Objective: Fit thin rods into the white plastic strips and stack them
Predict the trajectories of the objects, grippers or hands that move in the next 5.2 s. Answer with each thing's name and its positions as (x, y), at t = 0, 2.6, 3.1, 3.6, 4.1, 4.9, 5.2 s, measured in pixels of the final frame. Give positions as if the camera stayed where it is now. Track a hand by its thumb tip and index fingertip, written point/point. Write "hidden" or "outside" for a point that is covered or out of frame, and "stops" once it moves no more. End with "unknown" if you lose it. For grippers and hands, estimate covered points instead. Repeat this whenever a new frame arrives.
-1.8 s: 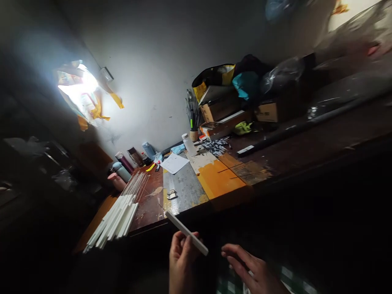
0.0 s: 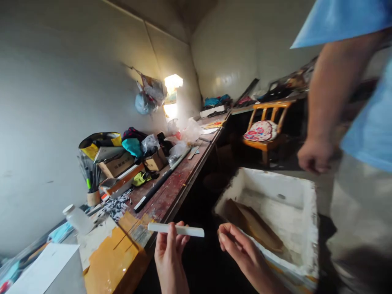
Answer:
white plastic strip with thin rod: (176, 230) hidden hidden outside (163, 288) (150, 264) (151, 263)

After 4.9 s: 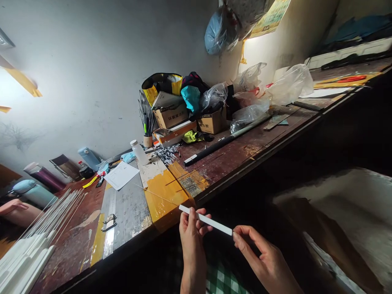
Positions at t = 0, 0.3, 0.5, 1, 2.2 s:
left hand: (193, 208)/(196, 212) (191, 208)/(194, 206) (194, 209)/(197, 212) (200, 210)/(201, 216) (195, 213)/(198, 217)
right hand: (235, 236)/(233, 238) (234, 233)/(232, 237) (235, 235)/(234, 238) (238, 239)/(238, 245) (229, 237)/(230, 246)

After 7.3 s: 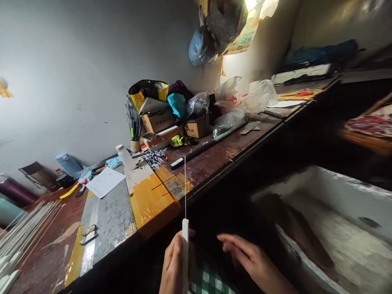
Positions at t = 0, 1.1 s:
white plastic strip with thin rod: (186, 249) (195, 253)
left hand: (180, 232)/(191, 231) (198, 263)/(195, 258)
right hand: (226, 234)/(216, 231) (208, 221)/(209, 225)

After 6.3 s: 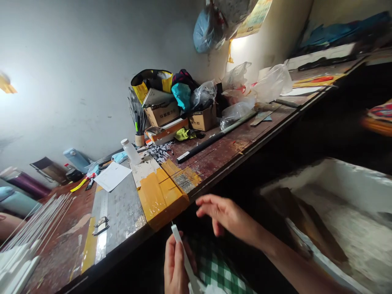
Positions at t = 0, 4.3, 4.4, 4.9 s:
white plastic strip with thin rod: (182, 252) (194, 238) (200, 244) (206, 233)
left hand: (180, 241)/(180, 233) (186, 217)/(196, 213) (194, 222)/(206, 222) (207, 239)/(207, 233)

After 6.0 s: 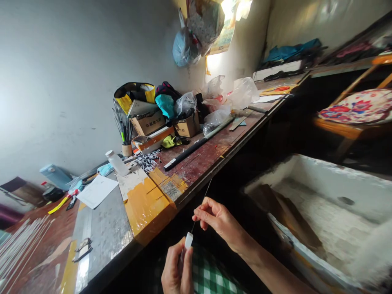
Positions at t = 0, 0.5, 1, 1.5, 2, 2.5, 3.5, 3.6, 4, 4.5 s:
white plastic strip with thin rod: (188, 242) (186, 245) (181, 247) (180, 250) (179, 253) (180, 253) outside outside outside outside
left hand: (192, 249)/(187, 241) (187, 253)/(187, 247) (182, 256)/(182, 248) (182, 261)/(180, 252) (180, 266)/(178, 254) (181, 265)/(180, 253) unknown
right hand: (194, 209)/(200, 215) (189, 212)/(188, 215) (185, 222)/(185, 225) (183, 222)/(188, 230) (183, 220)/(186, 226) (182, 229)/(184, 233) (153, 243)/(151, 250) (134, 256)/(131, 262) (90, 267)/(82, 272) (87, 272)/(71, 283)

